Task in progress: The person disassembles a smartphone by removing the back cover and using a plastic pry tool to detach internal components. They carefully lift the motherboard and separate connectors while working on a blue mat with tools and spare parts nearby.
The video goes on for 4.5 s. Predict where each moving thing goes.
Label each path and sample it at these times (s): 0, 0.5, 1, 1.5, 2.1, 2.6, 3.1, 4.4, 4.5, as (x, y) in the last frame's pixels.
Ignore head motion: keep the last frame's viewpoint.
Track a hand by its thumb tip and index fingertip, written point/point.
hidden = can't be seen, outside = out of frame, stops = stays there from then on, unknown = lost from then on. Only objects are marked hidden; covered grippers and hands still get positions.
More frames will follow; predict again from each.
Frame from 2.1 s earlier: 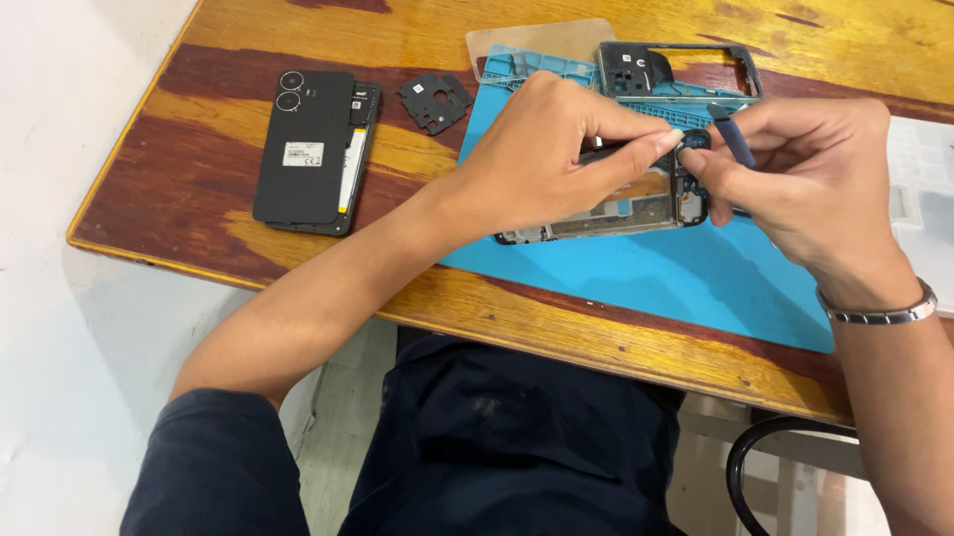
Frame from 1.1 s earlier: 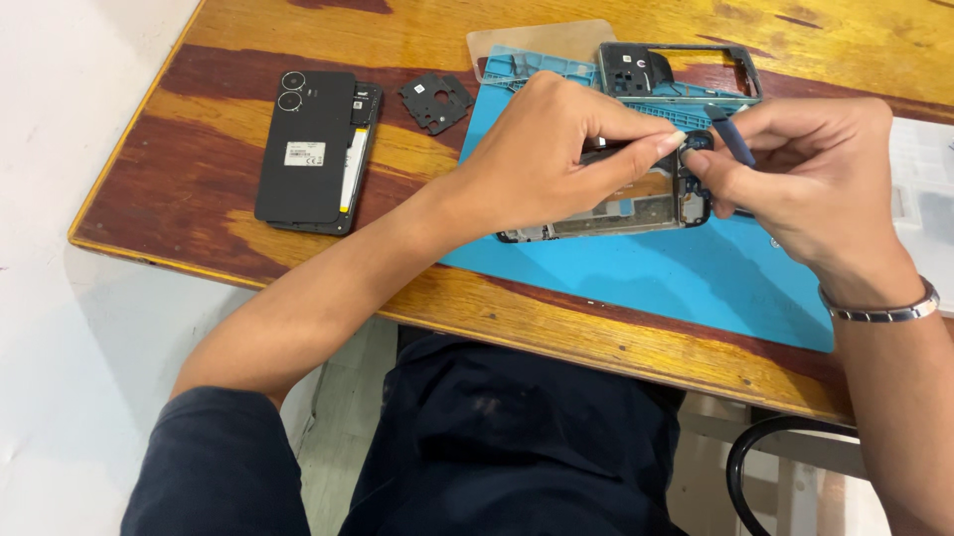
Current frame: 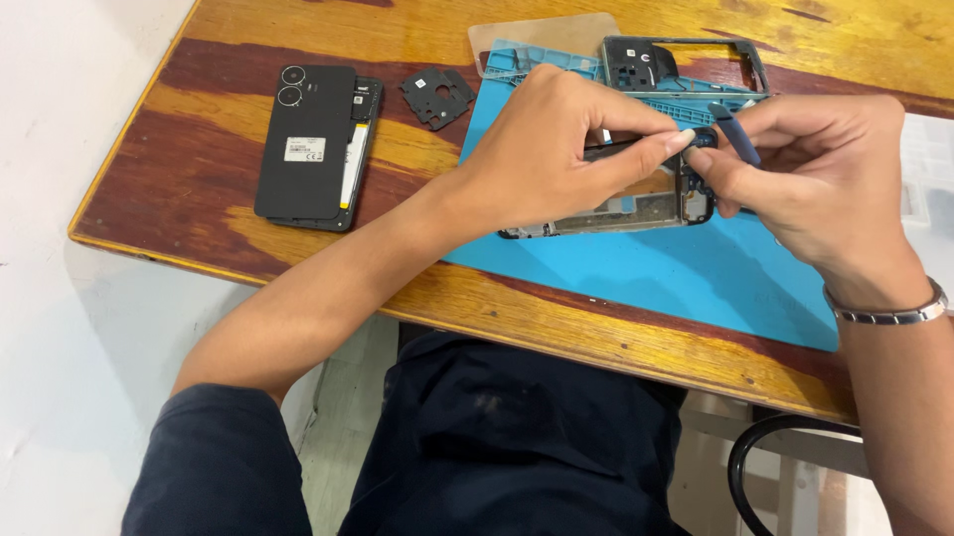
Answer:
opened phone chassis with orange flex cable: (614, 198) (610, 197) (611, 194) (611, 196) (612, 199) (610, 199) (612, 198) (615, 39) (613, 42)
blue-handled pry tool: (742, 146) (738, 146) (738, 134) (728, 138) (726, 141) (723, 144) (728, 136) (691, 121) (690, 123)
left hand: (675, 143)/(683, 135) (670, 138)/(677, 138) (665, 132)/(679, 125) (666, 134)/(670, 131) (658, 166)/(675, 129) (660, 166)/(672, 137) (662, 163)/(674, 134) (658, 89)/(637, 38) (659, 92)/(636, 39)
right hand: (696, 155)/(708, 158) (692, 151)/(703, 158) (693, 146)/(702, 149) (688, 144)/(695, 149) (692, 143)/(697, 145) (692, 136)/(704, 138) (694, 131)/(701, 140) (653, 158)/(676, 150) (655, 157)/(673, 148)

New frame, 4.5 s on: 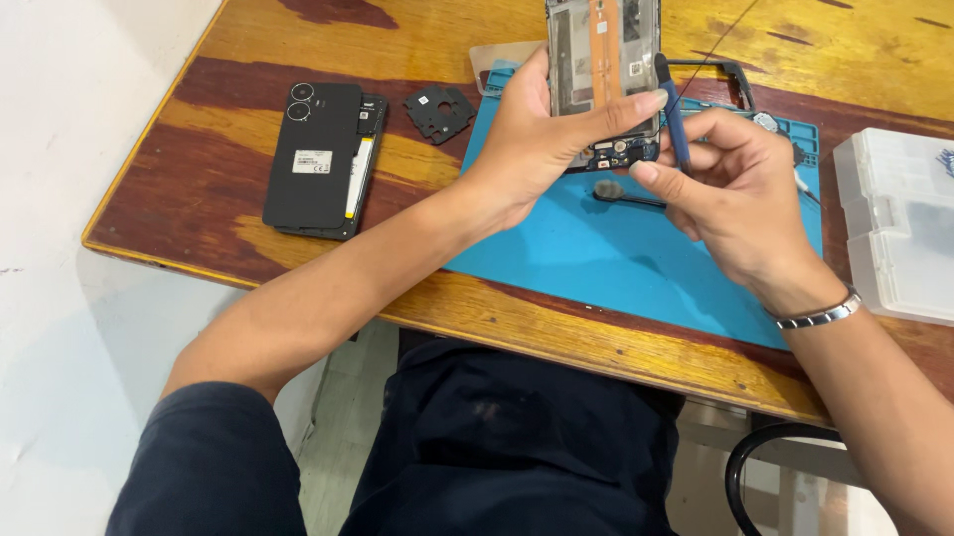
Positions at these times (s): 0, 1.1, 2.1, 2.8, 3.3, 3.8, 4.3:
opened phone chassis with orange flex cable: (604, 63) (631, 79) (645, 90) (625, 76) (618, 74) (567, 53) (579, 58)
blue-handled pry tool: (677, 137) (714, 110) (726, 99) (700, 116) (697, 117) (699, 118) (784, 150)
left hand: (645, 108)/(625, 60) (654, 141)/(630, 60) (662, 161)/(639, 62) (649, 137)/(616, 50) (646, 133)/(607, 29) (606, 85)/(577, 49) (618, 98)/(583, 60)
right hand: (644, 169)/(661, 161) (685, 139)/(684, 147) (685, 127)/(694, 138) (681, 147)/(678, 151) (678, 148)/(675, 154) (676, 143)/(696, 152) (710, 140)/(710, 137)

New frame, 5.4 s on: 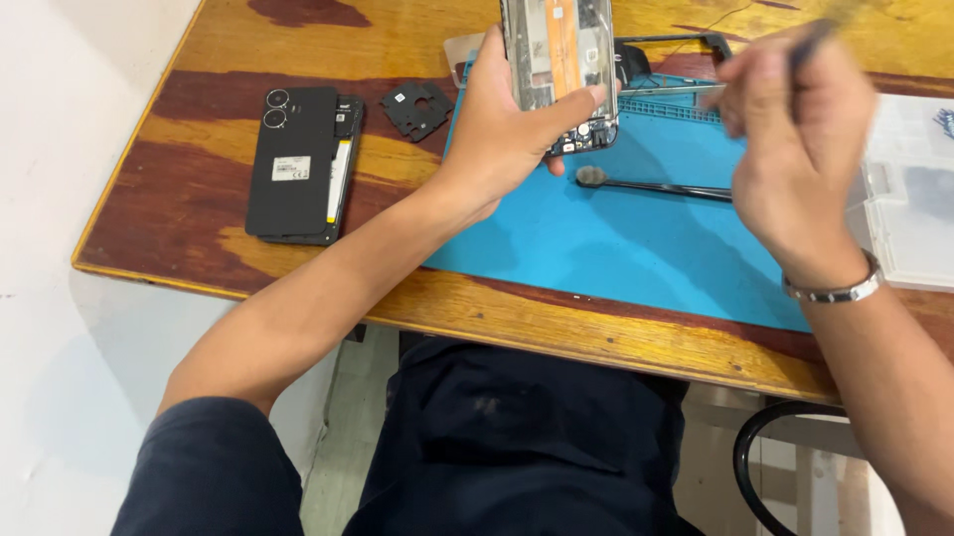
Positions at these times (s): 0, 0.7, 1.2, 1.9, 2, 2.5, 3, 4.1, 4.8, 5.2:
opened phone chassis with orange flex cable: (560, 48) (582, 63) (587, 66) (586, 68) (586, 68) (586, 68) (593, 68) (590, 67) (594, 74) (571, 64)
blue-handled pry tool: (805, 52) (702, 92) (699, 93) (699, 91) (699, 91) (700, 91) (699, 98) (703, 91) (693, 100) (781, 73)
left hand: (598, 96)/(563, 43) (616, 130)/(578, 41) (615, 138)/(578, 30) (616, 134)/(578, 43) (614, 135)/(576, 44) (615, 134)/(577, 41) (626, 151)/(580, 36) (619, 126)/(607, 103) (624, 118)/(604, 58) (606, 98)/(585, 48)
right hand: (734, 60)/(716, 79) (640, 125)/(640, 120) (638, 124)/(640, 123) (636, 124)/(638, 121) (637, 122)/(639, 121) (639, 123)/(642, 124) (641, 120)/(647, 125) (637, 130)/(645, 128) (627, 142)/(636, 138) (754, 64)/(699, 97)

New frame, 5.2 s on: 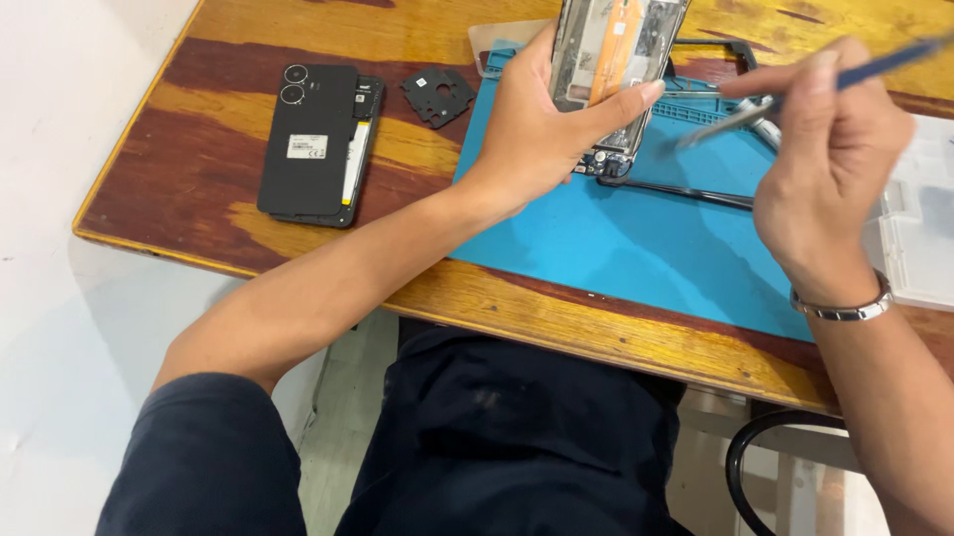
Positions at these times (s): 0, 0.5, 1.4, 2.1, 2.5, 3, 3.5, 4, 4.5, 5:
opened phone chassis with orange flex cable: (617, 57) (590, 50) (579, 46) (577, 38) (584, 38) (589, 41) (597, 48) (610, 63) (619, 75) (617, 57)
blue-handled pry tool: (835, 83) (750, 161) (660, 206) (643, 219) (639, 221) (653, 208) (656, 206) (660, 199) (742, 176) (756, 149)
left hand: (651, 95)/(632, 42) (626, 79)/(608, 35) (618, 67)/(594, 31) (616, 62)/(592, 30) (620, 59)/(599, 31) (623, 64)/(604, 41) (631, 71)/(614, 48) (638, 95)/(623, 72) (643, 109)/(629, 79) (646, 89)/(643, 109)
right hand: (810, 71)/(743, 102) (692, 120)/(715, 146) (624, 169)/(652, 182) (618, 180)/(640, 193) (626, 180)/(646, 198) (635, 159)/(655, 172) (641, 158)/(658, 173) (639, 155)/(660, 171) (731, 104)/(736, 109) (709, 112)/(708, 78)

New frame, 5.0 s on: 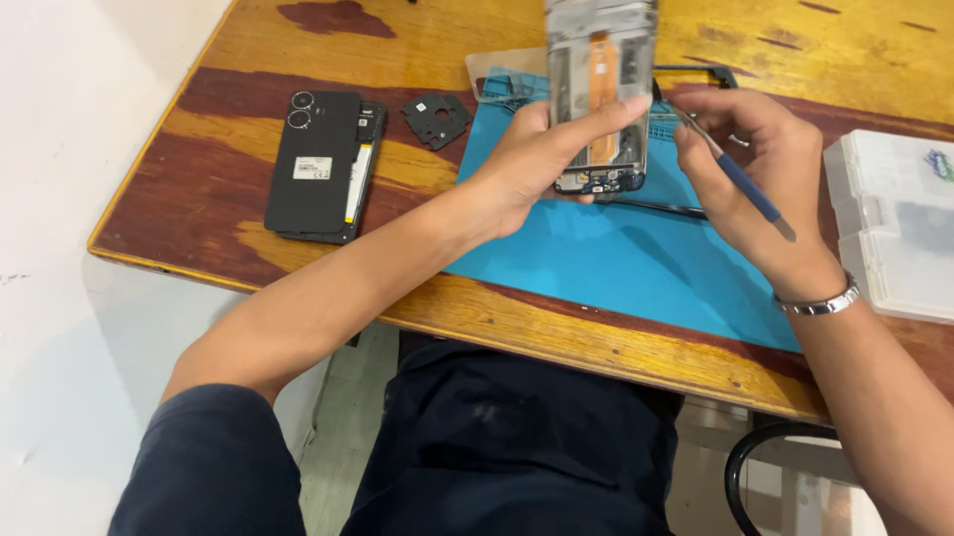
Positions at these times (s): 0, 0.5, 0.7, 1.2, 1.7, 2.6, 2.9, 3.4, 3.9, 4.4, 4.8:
opened phone chassis with orange flex cable: (601, 86) (606, 109) (593, 123) (594, 126) (601, 135) (638, 142) (642, 144) (631, 148) (586, 106) (548, 59) (561, 227)
blue-handled pry tool: (730, 168) (814, 131) (798, 138) (786, 159) (800, 153) (894, 135) (904, 137) (899, 124) (731, 157) (760, 155) (812, 152)
left hand: (627, 115)/(627, 133) (624, 115)/(621, 97) (626, 129)/(623, 115) (625, 136)/(624, 112) (624, 144)/(623, 117) (631, 155)/(627, 132) (633, 154)/(631, 136) (627, 153)/(624, 142) (576, 65)/(556, 74) (579, 77)/(568, 39) (536, 261)/(587, 162)
right hand: (686, 135)/(684, 105) (738, 96)/(700, 85) (705, 117)/(683, 97) (680, 138)/(664, 127) (677, 142)/(658, 133) (683, 134)/(666, 131) (681, 140)/(666, 137) (721, 118)/(691, 144) (696, 188)/(734, 215) (630, 186)/(654, 130) (608, 253)/(618, 211)

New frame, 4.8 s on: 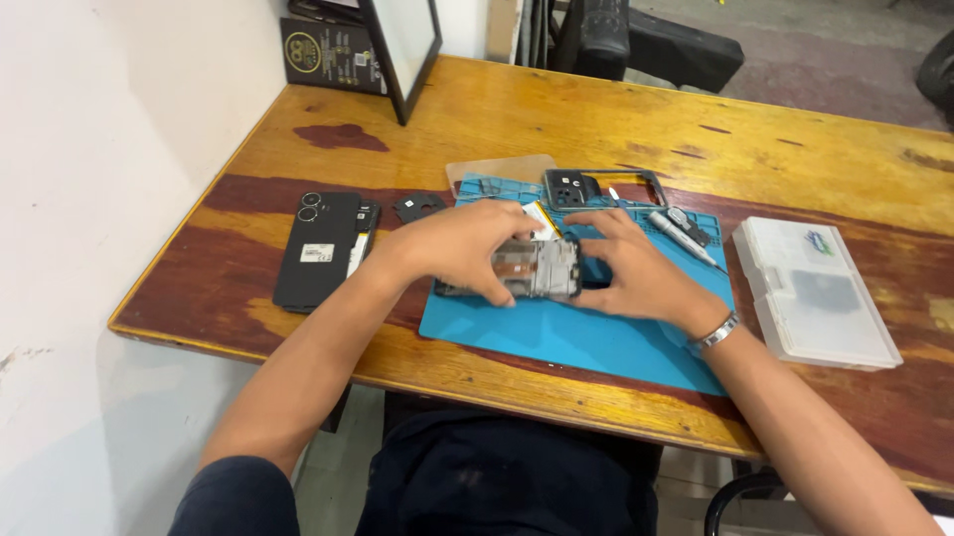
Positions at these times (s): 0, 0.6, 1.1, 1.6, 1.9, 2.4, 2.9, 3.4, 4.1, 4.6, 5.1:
opened phone chassis with orange flex cable: (516, 268) (542, 303) stops
blue-handled pry tool: (622, 207) (622, 207) (622, 207) (622, 207) (622, 207) (622, 207) (622, 207) (637, 228) (644, 170) (608, 190) (618, 263)
left hand: (506, 307)/(543, 226) (542, 344)/(569, 266) (512, 282)/(515, 274) (513, 287)/(510, 277) (505, 286)/(501, 276) (509, 283)/(507, 283) (504, 312)/(499, 300) (519, 316)/(507, 257) (523, 329)/(535, 287) (525, 364)/(527, 314) (530, 314)/(532, 300)
right hand: (565, 299)/(572, 265) (599, 252)/(606, 243) (591, 262)/(591, 254) (545, 306)/(545, 293) (547, 306)/(549, 289) (562, 307)/(561, 296) (557, 319)/(549, 311) (629, 234)/(634, 225) (658, 184)/(666, 176) (629, 228)/(606, 210) (640, 278)/(619, 264)

